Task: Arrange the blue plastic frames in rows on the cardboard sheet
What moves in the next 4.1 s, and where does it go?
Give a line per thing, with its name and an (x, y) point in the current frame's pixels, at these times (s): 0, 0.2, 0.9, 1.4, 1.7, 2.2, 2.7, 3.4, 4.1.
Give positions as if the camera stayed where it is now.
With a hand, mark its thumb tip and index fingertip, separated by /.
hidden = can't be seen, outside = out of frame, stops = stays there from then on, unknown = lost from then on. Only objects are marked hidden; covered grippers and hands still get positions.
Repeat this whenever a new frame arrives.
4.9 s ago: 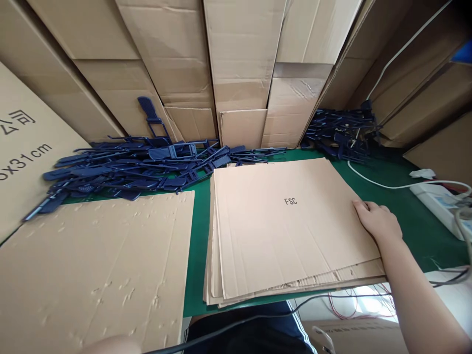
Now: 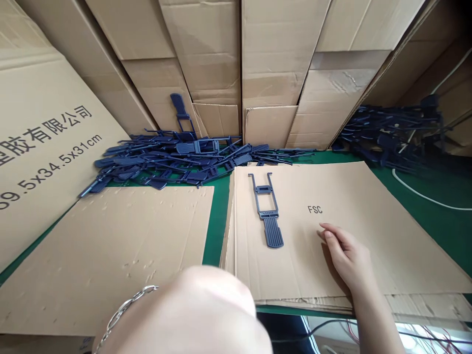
blue plastic frame with ribbed paddle: (268, 211) (268, 211) (258, 202) (249, 197) stops
blue plastic frame with ribbed paddle: hidden hidden hidden hidden hidden hidden hidden (305, 143) (329, 150)
right hand: (325, 234)/(320, 227) (321, 236)/(316, 226) (253, 207)/(251, 188) (242, 201)/(243, 183) (266, 173)/(267, 159) (272, 162)/(272, 151) (277, 152)/(275, 154) (310, 140)/(312, 141) (332, 145)/(331, 160)

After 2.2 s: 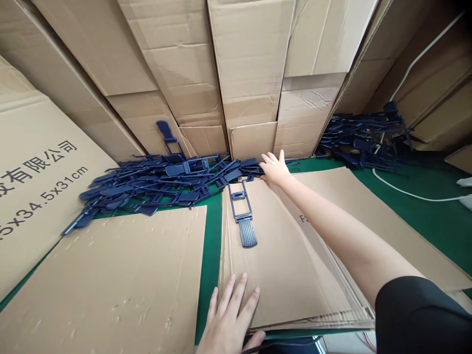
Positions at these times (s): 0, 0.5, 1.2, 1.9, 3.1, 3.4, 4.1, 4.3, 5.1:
blue plastic frame with ribbed paddle: hidden hidden (290, 155) (313, 161) (196, 279) (199, 270) (246, 274) (243, 278) (242, 279)
left hand: (243, 326)/(258, 293) (243, 328)/(259, 291) (241, 322)/(259, 291) (248, 331)/(259, 289) (201, 299)/(187, 272) (202, 285)/(194, 265) (242, 292)/(239, 267) (239, 305)/(240, 276) (232, 311)/(234, 278)
right hand: (262, 176)/(261, 165) (266, 166)/(265, 168) (294, 152)/(297, 153) (314, 156)/(317, 169) (249, 257)/(239, 231) (235, 250)/(232, 224) (249, 272)/(249, 238) (243, 280)/(246, 247) (243, 280)/(245, 249)

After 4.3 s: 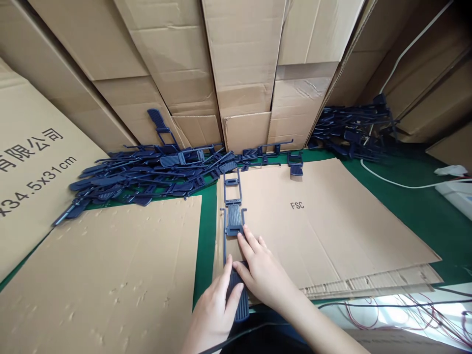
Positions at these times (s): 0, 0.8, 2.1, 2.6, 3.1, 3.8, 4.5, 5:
blue plastic frame with ribbed paddle: (296, 162) (296, 162) (296, 162) (295, 162) (325, 170) (343, 220) (299, 225) (294, 224)
left hand: (232, 282)/(232, 256) (226, 291)/(227, 261) (219, 284)/(221, 261) (211, 285)/(216, 265) (213, 278)/(217, 259) (210, 266)/(212, 250) (226, 218)/(230, 207) (251, 226)/(247, 204)
right hand: (236, 261)/(239, 232) (236, 261)/(238, 234) (277, 186)/(284, 165) (290, 176)/(292, 168) (361, 168)/(343, 168) (366, 245)/(358, 230) (281, 220)/(281, 203) (275, 226)/(274, 207)

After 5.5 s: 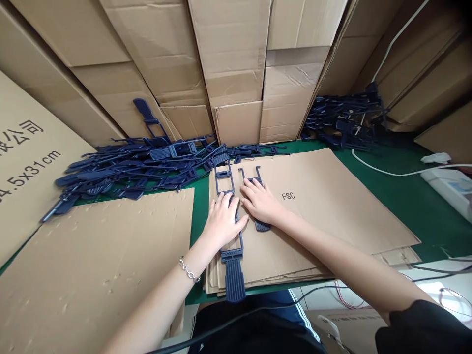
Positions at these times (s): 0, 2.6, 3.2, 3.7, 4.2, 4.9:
blue plastic frame with ribbed paddle: (256, 198) (246, 189) stops
blue plastic frame with ribbed paddle: hidden (274, 184) (256, 263) (270, 263) (282, 259) (270, 260)
right hand: (243, 199)/(241, 187) (297, 175)/(289, 165) (273, 251)/(263, 235) (281, 252)/(276, 236) (286, 245)/(289, 227) (282, 247)/(275, 234)

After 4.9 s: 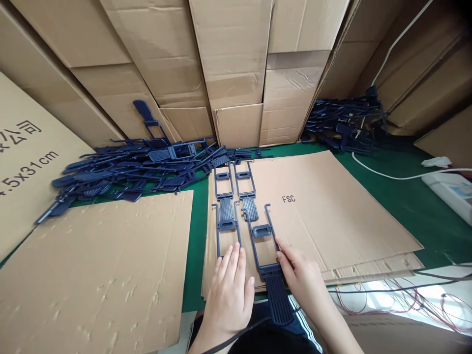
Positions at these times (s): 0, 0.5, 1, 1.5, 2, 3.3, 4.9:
blue plastic frame with ribbed paddle: (269, 265) (259, 259) (257, 254) stops
blue plastic frame with ribbed paddle: hidden hidden hidden hidden hidden (182, 151) (359, 222)
left hand: (244, 276)/(245, 251) (241, 276)/(246, 251) (243, 275)/(246, 250) (241, 274)/(246, 251) (193, 188)/(193, 173) (176, 150)/(179, 144) unknown
right hand: (282, 253)/(275, 239) (270, 246)/(265, 233) (268, 241)/(265, 226) (269, 240)/(266, 225) (303, 231)/(300, 224) (300, 237)/(296, 224) (363, 242)/(362, 215)

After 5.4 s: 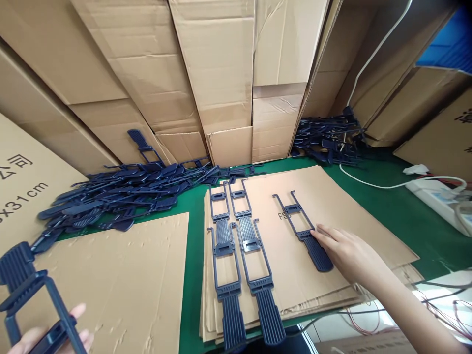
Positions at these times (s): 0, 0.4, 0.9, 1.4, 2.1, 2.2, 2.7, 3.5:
blue plastic frame with ribbed paddle: (305, 232) (290, 219) (267, 210) (265, 210) (268, 213) stops
blue plastic frame with ribbed paddle: hidden hidden (147, 277) (199, 266) (245, 286) (252, 295) (330, 267) (300, 280)
right hand: (330, 243)/(314, 233) (284, 227)/(279, 211) (264, 216)/(261, 201) (261, 213)/(260, 199) (260, 271)/(227, 261) (269, 285)/(240, 271) (337, 266)/(328, 250) (301, 285)/(309, 266)

